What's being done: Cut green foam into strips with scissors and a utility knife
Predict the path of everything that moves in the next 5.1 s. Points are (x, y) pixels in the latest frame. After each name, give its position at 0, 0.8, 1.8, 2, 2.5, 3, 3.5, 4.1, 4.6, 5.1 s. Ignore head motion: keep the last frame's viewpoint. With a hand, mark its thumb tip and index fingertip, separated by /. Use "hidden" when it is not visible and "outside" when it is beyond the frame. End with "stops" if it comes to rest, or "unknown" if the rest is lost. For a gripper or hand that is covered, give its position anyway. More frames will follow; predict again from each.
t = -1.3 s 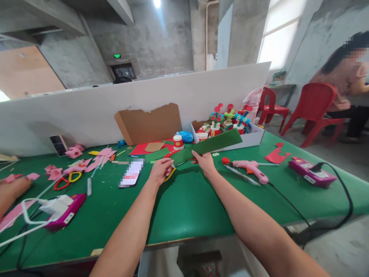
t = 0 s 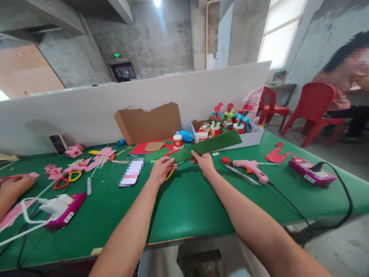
long green foam strip: (205, 146) (206, 146) (201, 153) (198, 153) (198, 152) (198, 152) (198, 152) (198, 153) (199, 150) (200, 150)
left hand: (176, 157)/(170, 159) (174, 153)/(170, 158) (178, 155)/(176, 163) (181, 160)/(175, 164) (180, 159)/(177, 163) (182, 160)/(176, 165) (181, 162)/(178, 163) (181, 162)/(177, 163) (180, 161)/(177, 162) (175, 161)/(172, 161)
right hand: (189, 150)/(191, 153) (190, 149)/(192, 151) (180, 160)/(185, 165) (180, 161)/(185, 166) (182, 159)/(183, 161) (181, 160)/(181, 158) (183, 158)/(184, 158) (182, 159)/(183, 159) (184, 157)/(187, 163) (185, 156)/(190, 164)

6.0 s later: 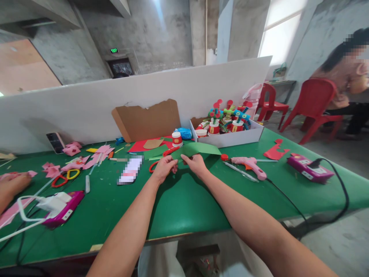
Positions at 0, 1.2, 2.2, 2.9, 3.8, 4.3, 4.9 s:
left hand: (180, 160)/(174, 163) (180, 160)/(174, 164) (181, 162)/(176, 167) (182, 162)/(176, 166) (175, 158)/(172, 160) (174, 156)/(171, 158) (169, 161)/(170, 152)
right hand: (180, 155)/(184, 163) (180, 159)/(179, 160) (182, 161)/(181, 163) (184, 160)/(183, 162) (177, 157)/(180, 161) (173, 163)/(180, 165) (193, 144)/(196, 148)

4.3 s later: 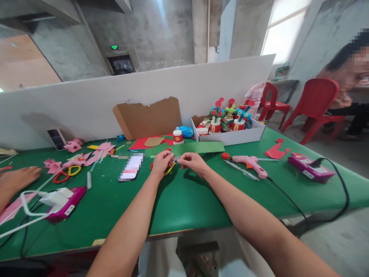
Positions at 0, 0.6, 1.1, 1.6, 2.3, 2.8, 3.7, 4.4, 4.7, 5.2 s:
long green foam strip: (198, 147) (200, 143) (183, 147) (170, 151) (167, 149) (185, 142) (194, 175) stops
red utility knife: (169, 149) (169, 149) (169, 149) (169, 149) (169, 149) (169, 149) (169, 149) (174, 143) (164, 138) (132, 179)
left hand: (176, 154)/(172, 156) (171, 158)/(171, 150) (175, 149)/(176, 158) (173, 149)/(174, 158) (170, 147)/(173, 156) (163, 144)/(162, 152) (152, 169)/(154, 173) (172, 148)/(173, 144) (160, 150)/(165, 146) (129, 183)/(132, 177)
right hand: (175, 161)/(181, 163) (195, 142)/(197, 146) (184, 147)/(188, 153) (186, 145)/(188, 154) (187, 144)/(187, 151) (197, 141)/(201, 146) (171, 180)/(170, 165) (171, 180)/(173, 164) (175, 177)/(175, 165) unknown

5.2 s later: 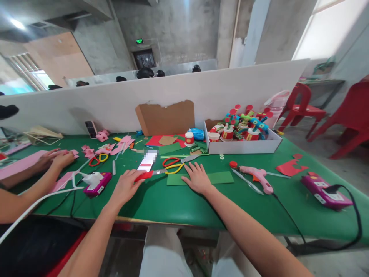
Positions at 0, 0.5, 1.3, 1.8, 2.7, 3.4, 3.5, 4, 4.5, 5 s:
long green foam strip: (200, 179) (200, 179) (201, 180) (201, 181) (201, 181) (201, 180) (201, 180) (197, 188) stops
red utility knife: (147, 175) (149, 180) (155, 188) (154, 190) (155, 192) (157, 193) (158, 192) (153, 192) (158, 191) (159, 194)
left hand: (144, 177)/(147, 172) (145, 182)/(148, 177) (151, 190)/(156, 183) (149, 190)/(156, 186) (151, 193)/(157, 187) (152, 194)/(158, 189) (153, 194)/(159, 188) (148, 194)/(154, 188) (153, 193)/(159, 187) (155, 194)/(161, 189)

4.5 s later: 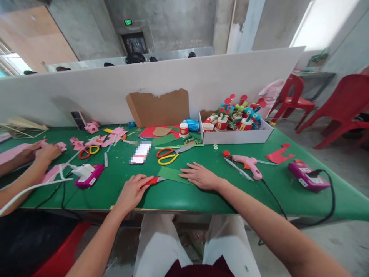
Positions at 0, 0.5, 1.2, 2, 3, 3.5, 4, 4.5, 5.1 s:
red utility knife: (153, 181) (153, 183) (159, 184) (168, 184) (167, 183) (172, 185) (177, 188) (182, 188) (185, 190)
left hand: (148, 183)/(154, 177) (149, 184)/(156, 179) (155, 185)/(162, 180) (163, 185)/(169, 181) (162, 184)/(168, 180) (167, 186)/(173, 181) (172, 188)/(178, 184) (177, 189)/(182, 184) (179, 192)/(186, 186)
right hand: (188, 180)/(178, 176) (188, 179)/(178, 176) (188, 179)/(179, 176) (188, 179)/(179, 176) (201, 181)/(192, 176) (202, 181)/(192, 176) (201, 181)/(192, 176) (202, 181)/(192, 176) (207, 180)/(198, 175)

